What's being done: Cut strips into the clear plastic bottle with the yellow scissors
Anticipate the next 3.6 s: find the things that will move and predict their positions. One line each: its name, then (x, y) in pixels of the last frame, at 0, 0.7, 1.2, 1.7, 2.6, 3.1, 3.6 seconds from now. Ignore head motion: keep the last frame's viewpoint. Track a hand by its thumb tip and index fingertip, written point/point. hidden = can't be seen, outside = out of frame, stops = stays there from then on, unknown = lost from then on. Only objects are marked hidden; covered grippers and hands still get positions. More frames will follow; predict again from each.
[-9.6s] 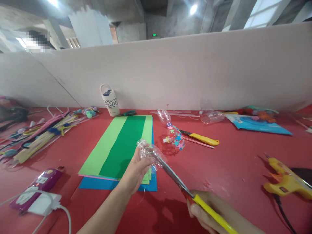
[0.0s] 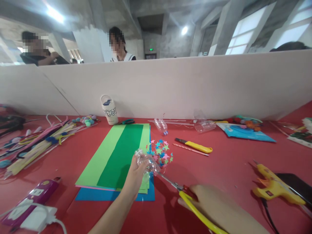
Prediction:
yellow-handled scissors: (182, 192) (197, 188) (181, 173) (191, 191) (186, 195) (185, 191) (184, 187)
clear plastic bottle top: (148, 162) (145, 166) (145, 164) (142, 161) (138, 158) (140, 153) (143, 157)
plastic piece with colorful stars: (159, 153) (159, 153) (160, 145) stops
left hand: (148, 158)/(144, 154) (149, 163)/(146, 160) (149, 160)/(147, 158) (145, 157)/(140, 156) (136, 155)/(136, 157) (134, 148)/(139, 148) (137, 153)/(143, 151)
right hand: (183, 199)/(197, 210) (196, 191)/(214, 205) (180, 175)/(195, 186) (186, 198)/(193, 210) (183, 200)/(183, 209) unknown

